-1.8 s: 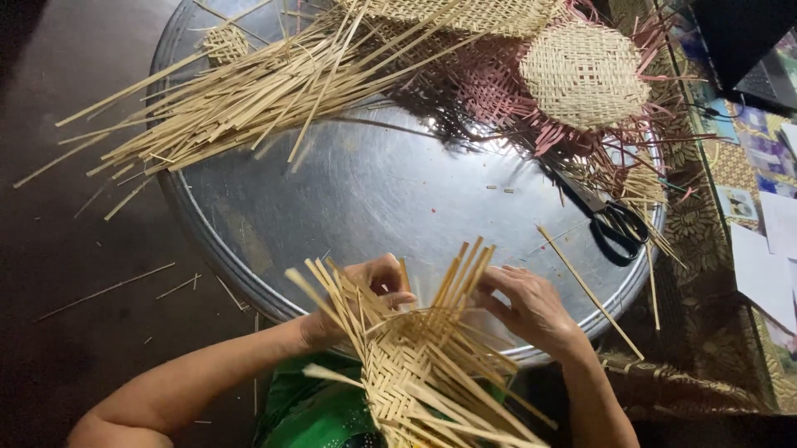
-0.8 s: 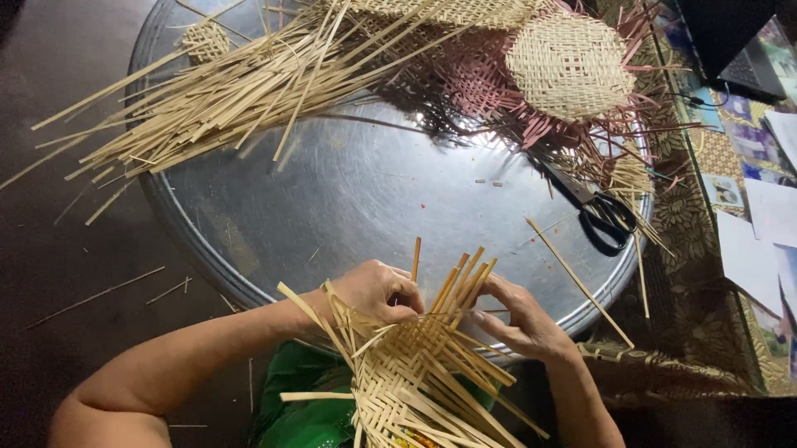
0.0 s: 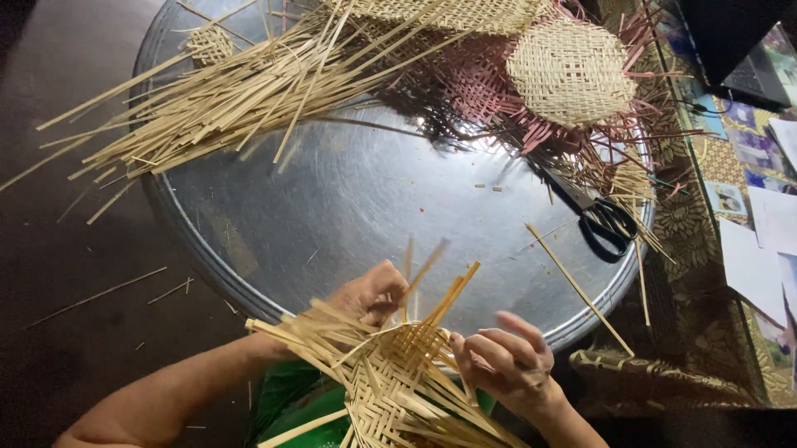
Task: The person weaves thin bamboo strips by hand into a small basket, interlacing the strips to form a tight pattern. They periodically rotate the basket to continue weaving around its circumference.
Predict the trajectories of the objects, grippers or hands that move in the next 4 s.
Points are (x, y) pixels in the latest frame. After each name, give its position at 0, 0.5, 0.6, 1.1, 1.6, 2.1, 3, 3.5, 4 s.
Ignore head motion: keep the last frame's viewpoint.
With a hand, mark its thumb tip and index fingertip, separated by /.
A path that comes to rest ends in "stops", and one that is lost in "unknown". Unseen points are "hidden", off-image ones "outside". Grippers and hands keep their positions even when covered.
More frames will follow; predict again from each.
left hand: (395, 314)/(401, 310) (398, 307)/(400, 305) (403, 312)/(409, 311) (410, 327)/(427, 332) (404, 324)/(411, 321) (409, 331)/(418, 330) (403, 326)/(426, 332) (417, 337)/(427, 324) (428, 315)/(410, 315)
right hand: (453, 336)/(452, 344) (449, 343)/(448, 342) (451, 340)/(450, 340) (460, 332)/(452, 327) (454, 330)/(454, 318) (450, 332)/(452, 319) (459, 346)/(452, 333) (447, 323)/(447, 324) (450, 336)/(448, 325)

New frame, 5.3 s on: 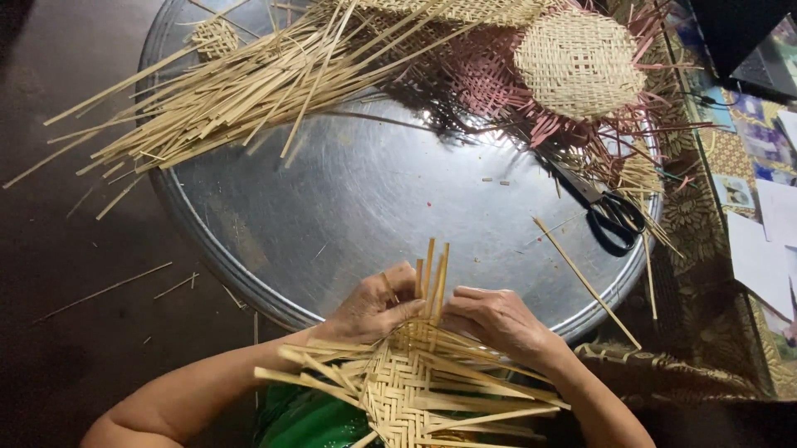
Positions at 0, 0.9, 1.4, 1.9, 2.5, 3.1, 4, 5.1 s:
partly woven bamboo basket: (401, 373) (396, 385) (395, 385) (395, 388) (395, 390) (397, 381) (398, 314) (390, 300)
left hand: (427, 302)/(426, 302) (407, 319)/(419, 282) (420, 318)/(410, 326) (404, 324)/(398, 316) (406, 327)/(409, 351) (399, 313)/(409, 320) (381, 248)/(388, 238) (367, 320)/(333, 289)
right hand: (444, 319)/(440, 317) (439, 335)/(432, 328) (443, 331)/(426, 325) (435, 334)/(451, 340) (439, 345)/(463, 352) (464, 288)/(452, 288) (414, 277)/(393, 237) (422, 256)/(385, 238)

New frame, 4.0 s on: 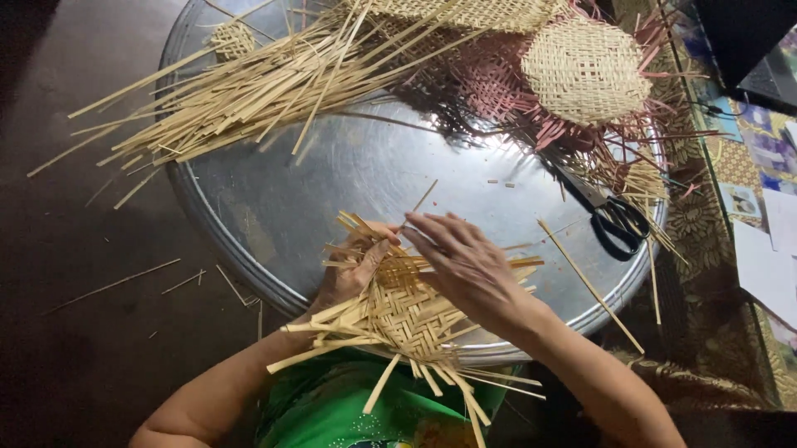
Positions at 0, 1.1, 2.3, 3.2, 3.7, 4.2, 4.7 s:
partly woven bamboo basket: (405, 309) (398, 295) (402, 290) (401, 294) (394, 289) (401, 289) (410, 292)
left hand: (390, 243)/(397, 234) (374, 313)/(342, 281) (380, 314)/(375, 292) (376, 329)/(352, 274) (362, 275)/(357, 235) (361, 280)/(337, 252) (385, 214)/(394, 212)
right hand: (422, 273)/(402, 233) (430, 253)/(394, 234) (436, 259)/(383, 237) (429, 263)/(388, 240) (430, 261)/(397, 233) (463, 259)/(435, 238) (410, 234)/(404, 232)

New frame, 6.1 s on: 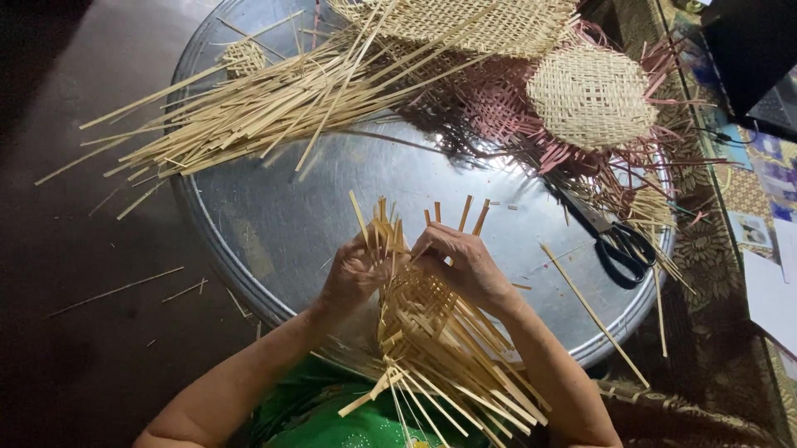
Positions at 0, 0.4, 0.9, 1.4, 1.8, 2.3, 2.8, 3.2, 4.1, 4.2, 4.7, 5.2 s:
left hand: (411, 268)/(405, 241) (408, 260)/(395, 238) (406, 250)/(403, 236) (415, 255)/(405, 230) (407, 257)/(404, 224) (403, 244)/(390, 230) (379, 236)/(387, 223) (412, 249)/(403, 237) (401, 245)/(393, 237) (394, 244)/(388, 232) (370, 249)/(377, 238) (372, 280)/(396, 251)
right hand: (412, 256)/(410, 259) (410, 254)/(411, 258) (420, 251)/(416, 254) (418, 262)/(427, 260) (415, 261)/(426, 263) (416, 261)/(415, 251) (415, 258)/(406, 246) (414, 254)/(414, 251) (423, 258)/(417, 233) (420, 262)/(415, 235) (441, 249)/(428, 222) (482, 260)/(490, 244)

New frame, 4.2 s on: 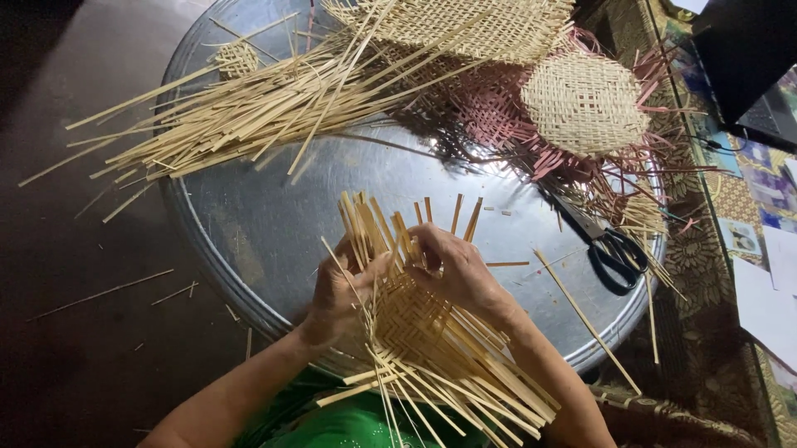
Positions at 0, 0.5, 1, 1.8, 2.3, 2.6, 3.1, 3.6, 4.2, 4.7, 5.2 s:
partly woven bamboo basket: (408, 319) (405, 314) (416, 325) (415, 318) (419, 317) (412, 325) (400, 366) (377, 388) (366, 396) stops
left hand: (389, 252)/(382, 240) (365, 256)/(372, 244) (366, 289)/(391, 259) (386, 296)/(396, 259) (385, 309)/(402, 255) (372, 284)/(400, 279) (395, 290)/(427, 244) (383, 309)/(406, 299) (385, 313)/(397, 323) (395, 322)/(391, 326) (390, 311)/(402, 322)
right hand: (414, 270)/(409, 243) (436, 258)/(423, 230) (477, 268)/(486, 252) (453, 259)/(450, 260) (443, 267)/(454, 279) (448, 267)/(459, 282) (411, 301)/(432, 311) (413, 326)/(412, 326) (409, 365)/(411, 351) (405, 349)/(418, 345) (435, 349)/(418, 353)

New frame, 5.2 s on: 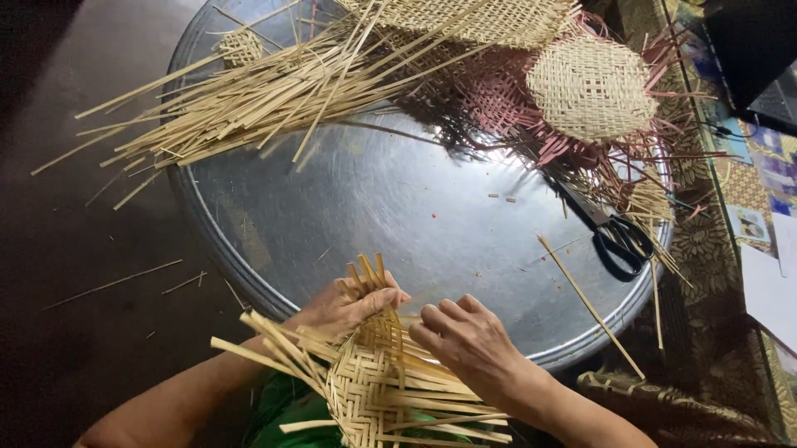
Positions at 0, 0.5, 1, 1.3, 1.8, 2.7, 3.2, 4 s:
partly woven bamboo basket: (369, 373) (365, 374) (366, 379) (361, 380) (379, 275) (394, 276) (419, 264) (438, 262)
left hand: (393, 293)/(406, 304) (393, 296)/(403, 315) (402, 310)/(411, 315) (389, 305)/(401, 324) (332, 206)/(360, 218) (367, 229)/(386, 234) (371, 261)/(387, 259) (370, 339)/(374, 348)
right hand: (438, 330)/(421, 334) (419, 311)/(432, 318) (419, 326)/(410, 309) (422, 328)/(424, 332) (573, 318)/(561, 289) (408, 310)/(457, 284) (407, 306)/(465, 261) (415, 291)/(483, 270)

